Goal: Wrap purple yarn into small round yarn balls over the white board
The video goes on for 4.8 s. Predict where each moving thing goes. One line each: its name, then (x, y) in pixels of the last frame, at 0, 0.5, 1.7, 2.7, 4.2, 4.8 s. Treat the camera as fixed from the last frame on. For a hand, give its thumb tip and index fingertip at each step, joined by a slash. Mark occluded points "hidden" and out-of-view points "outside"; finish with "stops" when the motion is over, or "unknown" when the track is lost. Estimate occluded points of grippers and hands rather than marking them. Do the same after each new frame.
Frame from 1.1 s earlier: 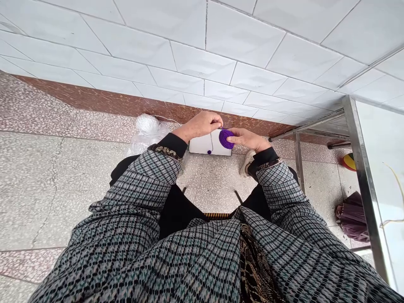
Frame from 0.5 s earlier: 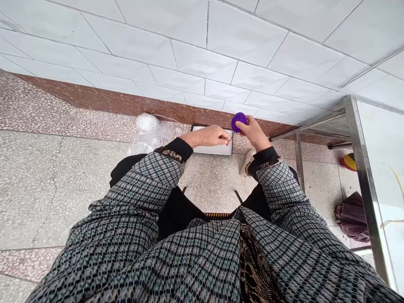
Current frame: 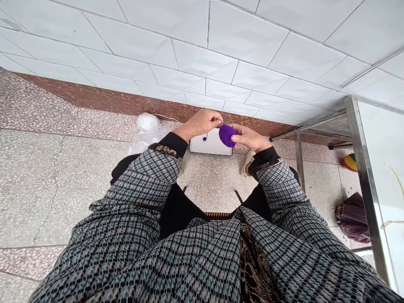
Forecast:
large purple yarn ball: (228, 136) (238, 124) (237, 123) (235, 126) (232, 128) (239, 117)
tiny purple yarn ball: (205, 138) (212, 148) (208, 151) (205, 144) (213, 151) (208, 151)
left hand: (220, 123)/(221, 127) (227, 143)/(227, 147) (225, 141)/(225, 146) (223, 141)/(224, 145) (215, 123)/(216, 127) (225, 151)/(221, 154)
right hand: (229, 138)/(224, 132) (232, 123)/(238, 120) (231, 125)/(239, 120) (229, 127)/(235, 121) (232, 129)/(227, 126) (233, 116)/(240, 113)

